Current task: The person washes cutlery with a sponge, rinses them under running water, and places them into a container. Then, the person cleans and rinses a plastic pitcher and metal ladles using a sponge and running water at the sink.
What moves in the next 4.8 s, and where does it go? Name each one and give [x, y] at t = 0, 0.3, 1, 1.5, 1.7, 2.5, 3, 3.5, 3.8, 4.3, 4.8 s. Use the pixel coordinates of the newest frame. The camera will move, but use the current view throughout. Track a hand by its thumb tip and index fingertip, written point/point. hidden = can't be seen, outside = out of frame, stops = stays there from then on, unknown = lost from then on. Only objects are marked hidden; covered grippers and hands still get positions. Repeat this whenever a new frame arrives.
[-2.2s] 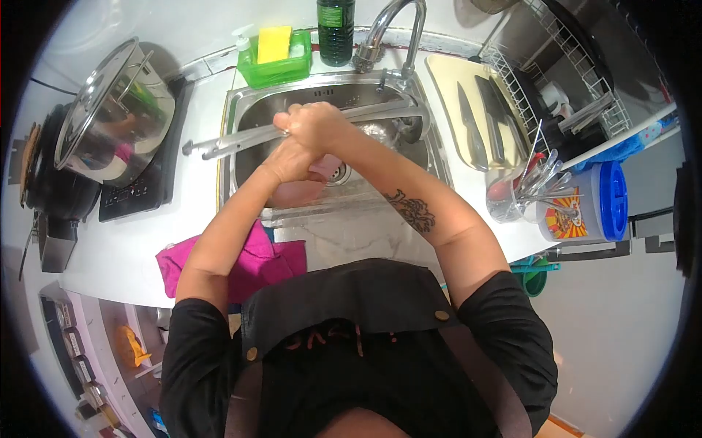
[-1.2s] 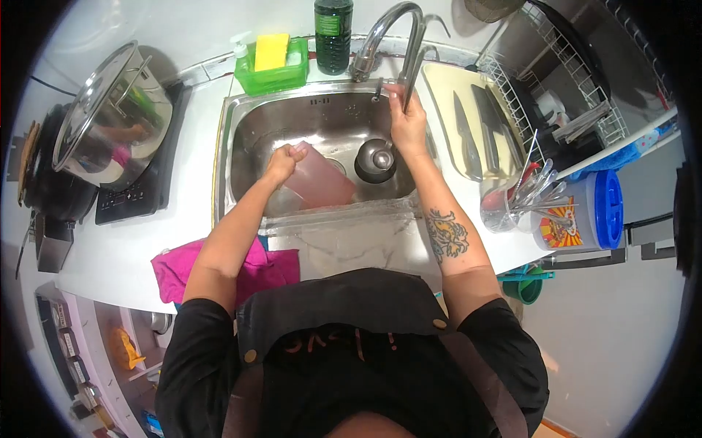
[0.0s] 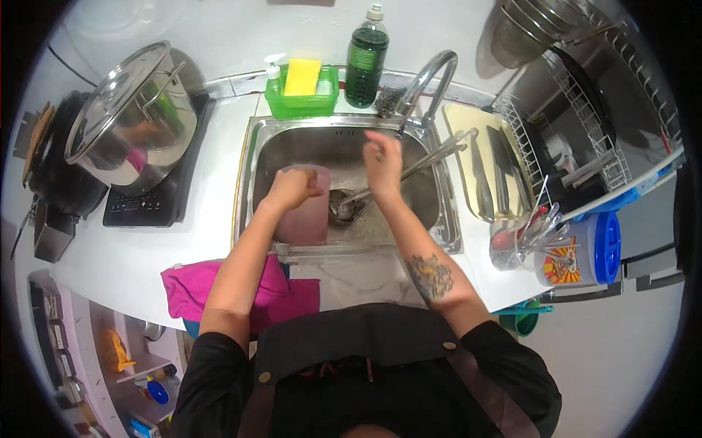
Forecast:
pink plastic pitcher: [304, 208] [309, 202] [378, 188] [366, 218] [355, 218] [362, 213] [353, 204] [360, 217] [349, 201] [362, 187] [361, 183]
yellow sponge: [303, 77] [297, 76] [306, 148] [315, 205] [324, 208] [363, 221] [377, 210] [371, 198] [367, 191] [372, 168] [364, 137]
left hand: [322, 193]/[312, 184] [314, 198]/[309, 186] [360, 219]/[367, 204] [383, 236]/[384, 186] [380, 237]/[376, 185] [356, 193]/[358, 180] [367, 174]/[354, 182] [385, 196]/[372, 194] [335, 142]/[343, 159] [362, 192]/[353, 175] [341, 166]/[332, 170]
right hand: [367, 149]/[369, 134] [298, 71]/[313, 51] [337, 196]/[331, 183] [358, 202]/[354, 187] [359, 205]/[351, 191] [359, 233]/[357, 225] [364, 205]/[363, 205] [338, 203]/[331, 199] [357, 216]/[356, 191] [369, 188]/[365, 167] [362, 144]/[360, 126]

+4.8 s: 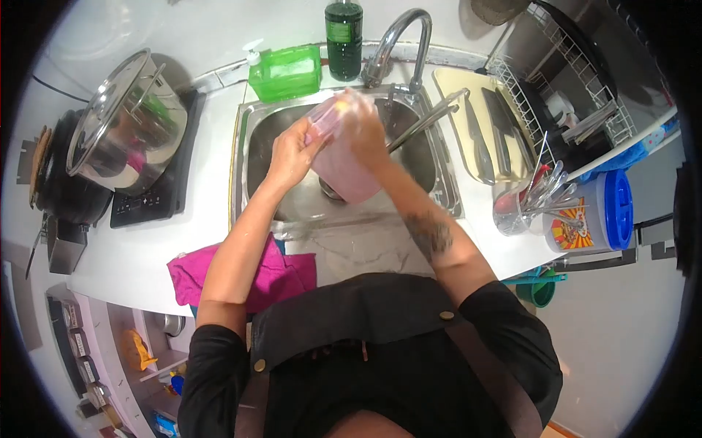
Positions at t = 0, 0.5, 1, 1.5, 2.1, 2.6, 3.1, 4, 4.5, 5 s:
pink plastic pitcher: [344, 151] [333, 134] [346, 130] [309, 143] [374, 167] [349, 174] [360, 176] [361, 178] [351, 152] [355, 156]
yellow sponge: [344, 106] [389, 136] [395, 125] [381, 121] [400, 116] [390, 193] [319, 69] [289, 57] stops
left hand: [322, 137]/[313, 142] [280, 131]/[278, 140] [319, 146]/[313, 148] [315, 167]/[307, 159] [377, 151]/[363, 147] [370, 150]/[355, 141] [362, 166]/[352, 156] [363, 161]/[367, 152] [385, 153]/[377, 125] [363, 114]/[355, 114]
right hand: [342, 113]/[339, 96] [398, 114]/[370, 109] [402, 120]/[398, 109] [386, 99]/[388, 100] [400, 117]/[405, 110] [388, 195]/[391, 188] [313, 70]/[318, 47] [331, 134]/[340, 145] [390, 102]/[387, 114] [376, 141]/[364, 149]

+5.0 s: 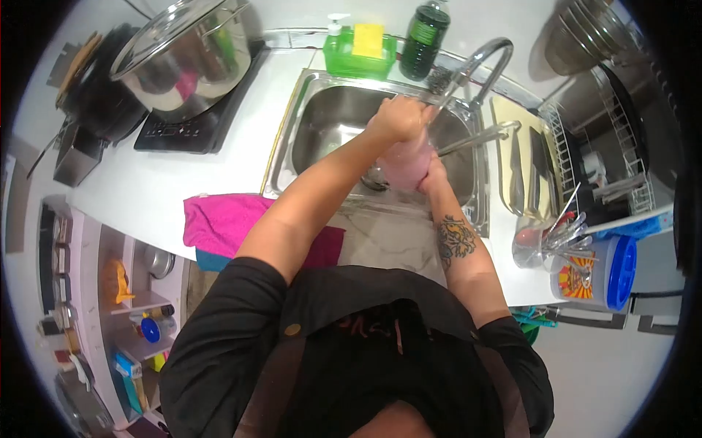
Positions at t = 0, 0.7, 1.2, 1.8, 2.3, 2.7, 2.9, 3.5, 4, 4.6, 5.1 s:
pink plastic pitcher: [405, 151] [398, 150] [397, 141] [402, 147] [400, 137] [384, 137] [378, 134] [366, 114] [387, 137] [411, 132] [435, 155]
left hand: [431, 114]/[421, 111] [401, 170]/[399, 124] [394, 165]/[380, 148] [395, 166]/[390, 137] [361, 113]/[357, 105] [345, 105]/[356, 112] [348, 105]/[348, 103] [345, 94]/[323, 78] [400, 146]/[399, 121] [391, 122]/[406, 100] [432, 145]/[448, 131]
right hand: [425, 144]/[411, 148] [418, 119]/[410, 123] [411, 105]/[405, 106] [411, 104]/[399, 107] [433, 143]/[435, 130] [417, 153]/[410, 150] [403, 148]/[396, 145] [446, 135]/[438, 128] [412, 122]/[406, 132] [392, 163]/[392, 156] [401, 141]/[397, 133]

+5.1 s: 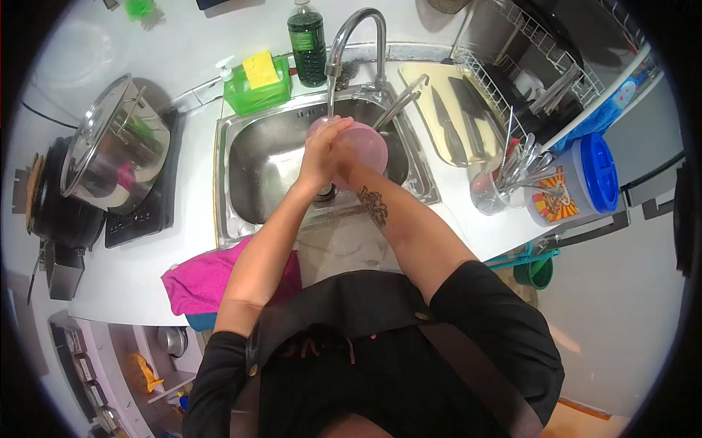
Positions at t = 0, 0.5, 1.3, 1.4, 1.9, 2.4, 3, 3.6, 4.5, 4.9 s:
pink plastic pitcher: [353, 148] [312, 126] [337, 154] [339, 158] [354, 163] [329, 146] [313, 144] [317, 143] [309, 151] [297, 165]
left hand: [338, 142]/[346, 122] [282, 133]/[278, 111] [328, 148]/[329, 146] [322, 131]/[319, 138] [314, 152]/[316, 158] [323, 140]/[317, 134] [268, 175]/[267, 176] [270, 190]/[270, 191] [265, 190]/[265, 189] [222, 183]/[225, 182]
right hand: [322, 149]/[317, 143] [335, 145]/[329, 146] [334, 139]/[329, 133] [328, 113]/[327, 107] [309, 109]/[306, 113] [339, 150]/[334, 136] [323, 154]/[329, 150] [323, 151]/[333, 144] [318, 153]/[329, 148] [319, 152]/[325, 154]

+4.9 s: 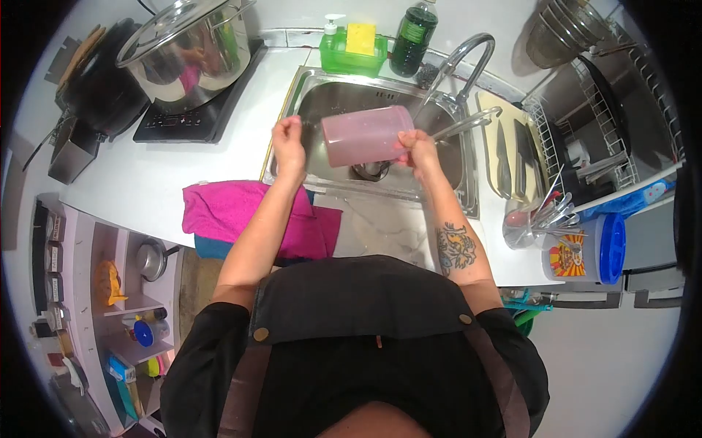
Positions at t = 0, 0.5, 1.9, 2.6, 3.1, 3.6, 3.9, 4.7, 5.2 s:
pink plastic pitcher: [367, 136] [334, 123] [144, 173] stops
yellow sponge: [361, 38] [361, 38] [353, 23] [420, 113] [420, 111] [411, 132] [405, 135] [440, 114] [421, 136]
small metal ladle: hidden hidden hidden [386, 154] [386, 156] [373, 138] [396, 136] [423, 126] [421, 129]
left hand: [298, 120]/[300, 121] [283, 113]/[298, 123] [141, 178]/[121, 160] [364, 171]/[365, 162] [370, 159]/[370, 156] [376, 131]/[375, 135] [396, 112]/[408, 126] [428, 135]/[424, 135] [417, 133]/[407, 130]
right hand: [399, 132]/[401, 137] [375, 137]/[370, 139] [358, 28]/[370, 14] [428, 115]/[433, 103] [427, 117]/[433, 107] [409, 132]/[422, 117] [400, 131]/[401, 123] [431, 114]/[443, 109] [434, 115]/[419, 112]

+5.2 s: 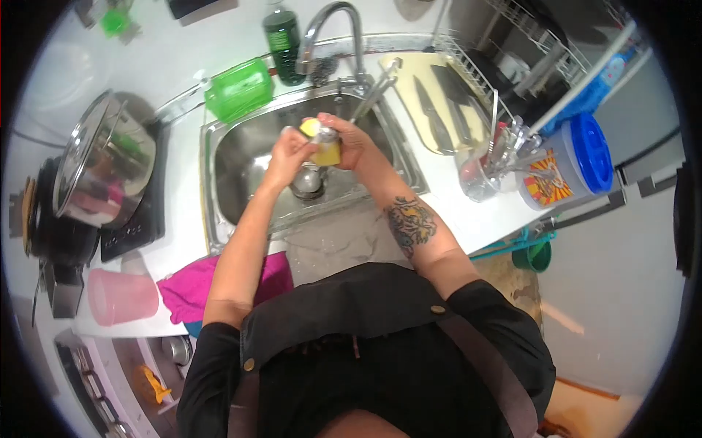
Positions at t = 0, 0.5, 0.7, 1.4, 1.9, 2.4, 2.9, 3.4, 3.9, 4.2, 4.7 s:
yellow sponge: [321, 145] [319, 145] [323, 148] [293, 168] [333, 174] [330, 118] [359, 125] [349, 131] [367, 125] [377, 129] [360, 118]
large metal ladle: [360, 112] [360, 112] [360, 112] [360, 112] [360, 112] [360, 112] [360, 112] [360, 112] [340, 124] [351, 111] [402, 91]
small metal ladle: [316, 139] [309, 137] [313, 142] [270, 138] [273, 164] [308, 161] [272, 162] [278, 182] [278, 182] hidden hidden
left hand: [316, 144]/[306, 145] [305, 144]/[299, 150] [310, 149]/[305, 145] [266, 101]/[255, 93] [233, 153]/[238, 148] [304, 183]/[295, 176] [273, 189]/[269, 190] [330, 159]/[324, 149] [335, 162]/[331, 157] [334, 151]/[332, 156] [334, 147]/[327, 149]
right hand: [322, 117]/[309, 121] [327, 121]/[313, 117] [320, 120]/[317, 121] [285, 171]/[290, 159] [324, 176]/[331, 162] [343, 133]/[334, 116] [346, 117]/[357, 114] [340, 119]/[349, 117] [363, 110]/[367, 111] [385, 113]/[380, 113] [358, 110]/[362, 106]

